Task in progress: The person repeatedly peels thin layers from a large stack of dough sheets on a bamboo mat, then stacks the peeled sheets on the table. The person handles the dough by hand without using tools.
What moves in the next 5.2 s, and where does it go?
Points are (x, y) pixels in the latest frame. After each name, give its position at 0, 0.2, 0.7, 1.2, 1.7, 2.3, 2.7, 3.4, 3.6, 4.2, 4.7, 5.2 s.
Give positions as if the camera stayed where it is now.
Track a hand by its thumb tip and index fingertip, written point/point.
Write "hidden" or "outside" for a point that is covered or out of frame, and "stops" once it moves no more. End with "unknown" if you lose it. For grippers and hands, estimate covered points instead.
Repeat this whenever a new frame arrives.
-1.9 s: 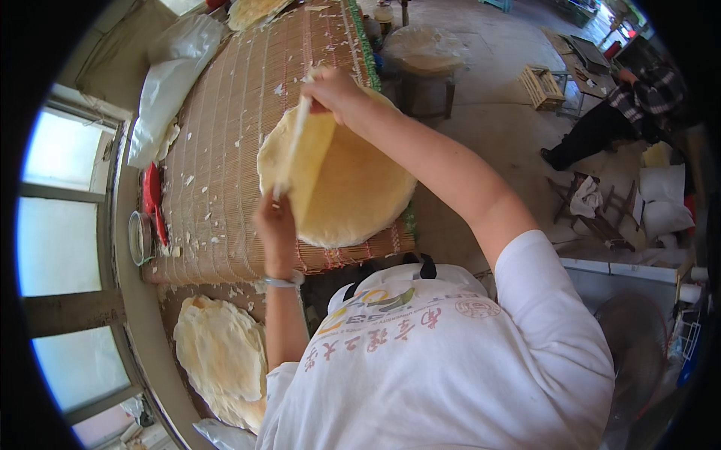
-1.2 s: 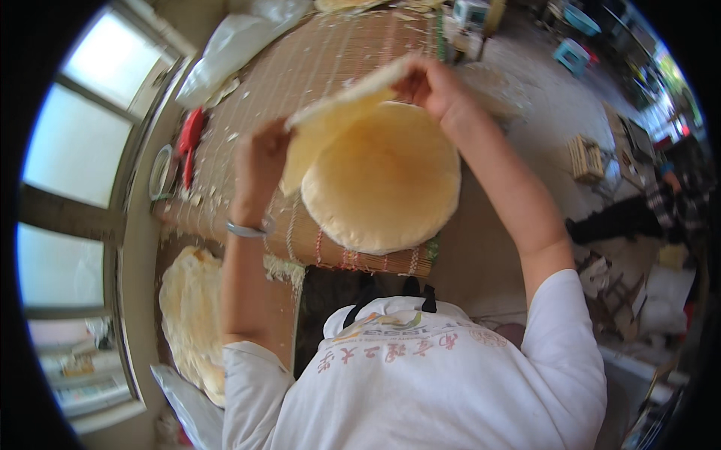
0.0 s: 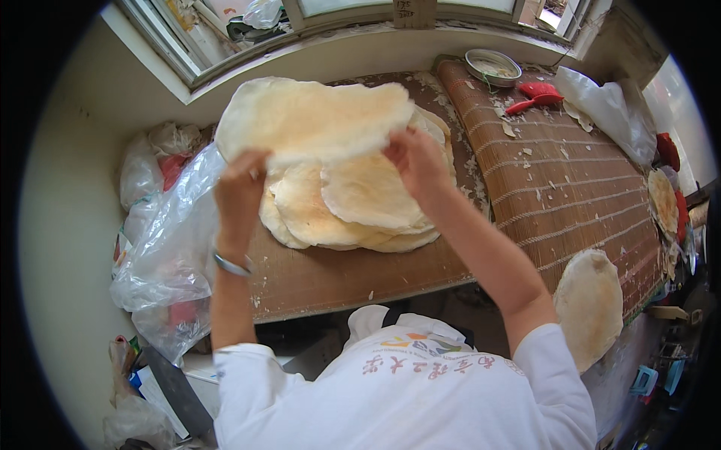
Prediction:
thin round dough sheet: (313, 121) (318, 176) (349, 182) (349, 182) (349, 182) hidden hidden hidden hidden hidden hidden hidden
thin round dough sheet: (588, 306) (588, 306) (588, 306) (588, 306) (587, 316) (584, 309) (586, 312) (588, 298) (586, 305) (606, 217) (643, 185) (643, 240)
left hand: (263, 168)/(269, 156) (309, 243)/(307, 232) (438, 291)/(444, 287) (545, 350)/(552, 349) (558, 361)/(565, 359) (563, 342)/(561, 340) (570, 351)/(570, 346) (626, 295)/(624, 292) (613, 311)/(612, 307) (667, 192)/(665, 195) unknown
right hand: (392, 134)/(391, 132) (401, 218)/(399, 218) (484, 322)/(483, 318) (563, 379)/(567, 376) (563, 376)/(571, 371) (558, 369)/(569, 364) (558, 369)/(571, 364) (557, 371)/(568, 365) (564, 361)/(575, 358) (556, 350)/(574, 346) (555, 348)/(573, 345) (589, 343)/(616, 353)

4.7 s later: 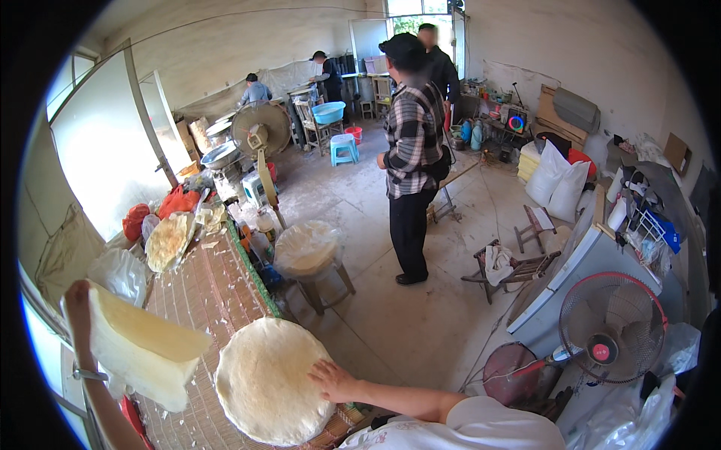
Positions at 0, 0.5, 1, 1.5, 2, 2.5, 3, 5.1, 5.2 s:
thin round dough sheet: (141, 346) (166, 401) (252, 427) (260, 428) (272, 429) (271, 429) (273, 430) (246, 425) (245, 418)
left hand: (84, 285)/(87, 287) (112, 343)/(115, 343) (165, 425)/(160, 423) (182, 446)/(180, 440) unknown
right hand: (322, 395)/(309, 374) (282, 413)/(275, 367) (284, 396)/(278, 386) (305, 396)/(296, 389) (309, 399)/(300, 393) (315, 400)/(305, 394) (316, 400)/(305, 394) (290, 379)/(286, 377) (285, 373)/(282, 372)

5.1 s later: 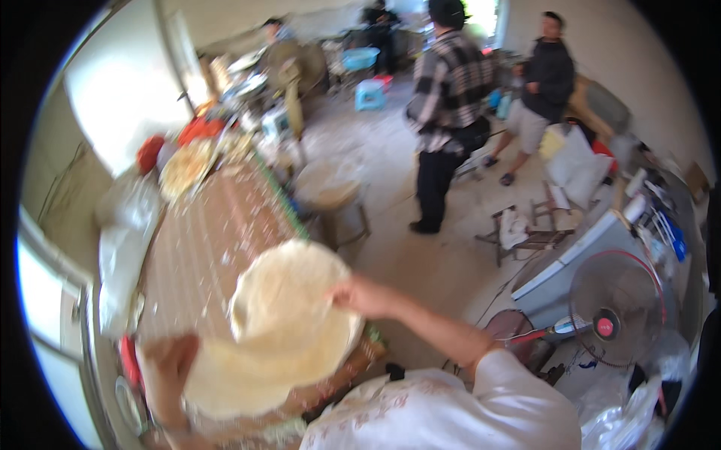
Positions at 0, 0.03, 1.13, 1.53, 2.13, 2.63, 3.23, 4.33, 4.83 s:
thin round dough sheet: (265, 362) (262, 354) (295, 313) (293, 313) (293, 311) (292, 309) (285, 310) (171, 337) (194, 364)
left hand: (188, 352)/(186, 347) (183, 338)/(184, 332) (316, 369)/(312, 365) (346, 337)/(333, 319) (351, 303)/(341, 312) (327, 307)/(319, 303) (285, 296)/(285, 299) (148, 306)/(153, 295) (138, 333)/(146, 312)
right hand: (325, 306)/(320, 304) (319, 300)/(316, 299) (355, 284)/(347, 279) (349, 290)/(344, 281) (348, 291)/(345, 280) (341, 296)/(333, 290) (334, 301)/(329, 286) (275, 312)/(263, 335) (210, 287)/(202, 289)

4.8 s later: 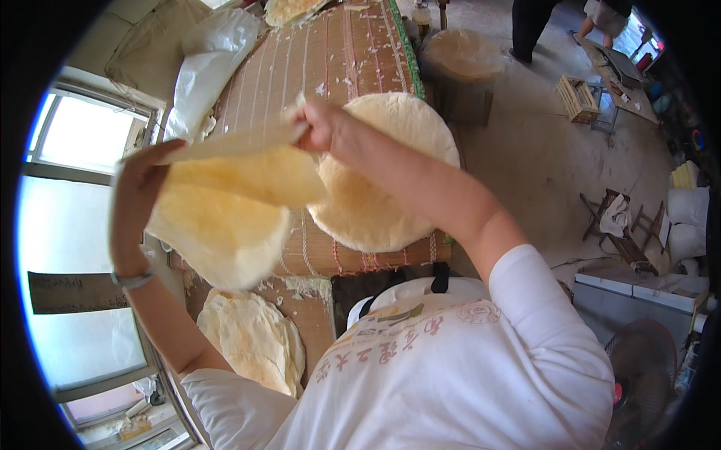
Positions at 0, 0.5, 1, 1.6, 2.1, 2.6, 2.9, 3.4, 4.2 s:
thin round dough sheet: (231, 202) (376, 172) (382, 170) (375, 171) (360, 154) (214, 144) (234, 277) (185, 374) (243, 326)
left hand: (169, 167)/(184, 142) (396, 226)/(405, 205) (404, 213)/(402, 207) (425, 206)/(415, 195) (365, 175)/(362, 170) (131, 241)/(129, 235) (205, 361)/(200, 359) (175, 409)/(168, 406) (306, 362)/(304, 356)
right hand: (283, 117)/(275, 117) (448, 153)/(444, 148) (458, 178)/(454, 169) (439, 168)/(441, 150) (416, 120)/(408, 102) (214, 60)/(204, 49) (179, 219)/(168, 218) (165, 351)/(161, 348) (336, 346)/(330, 341)

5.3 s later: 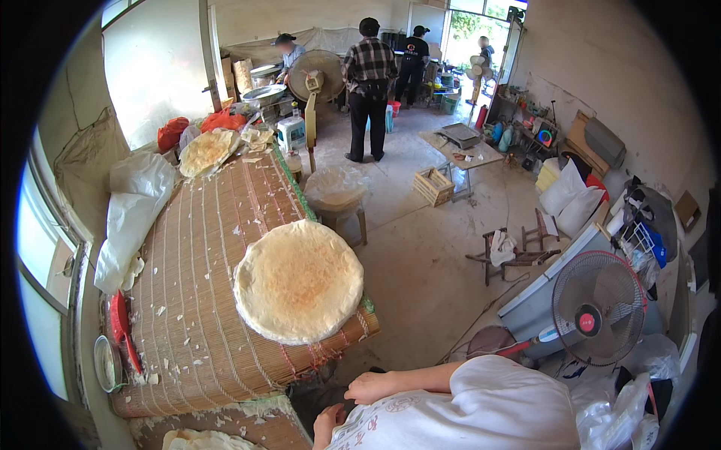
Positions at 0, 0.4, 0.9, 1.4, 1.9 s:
right hand: (359, 404)/(356, 399) (359, 407)/(356, 402) (356, 411)/(353, 406) (357, 407)/(355, 401) (344, 375)/(345, 374)

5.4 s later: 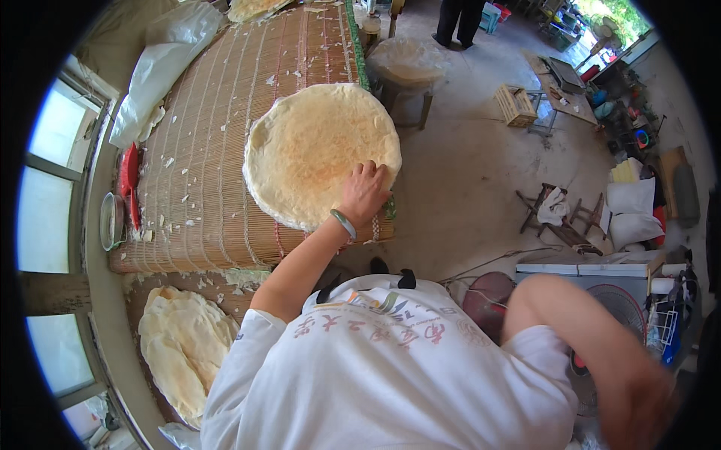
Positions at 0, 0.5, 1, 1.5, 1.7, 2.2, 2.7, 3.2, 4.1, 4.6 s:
thin round dough sheet: (321, 155) (327, 151) (326, 148) (319, 146) (322, 147) (291, 75) (316, 144) (286, 147) (171, 58) (186, 73)
left hand: (386, 195)/(385, 169) (377, 184)/(376, 170) (360, 170)/(360, 163) (327, 142)/(323, 142) (331, 145)/(326, 150) (290, 92)/(294, 87) (363, 172)/(358, 151) (263, 117)/(265, 116) unknown

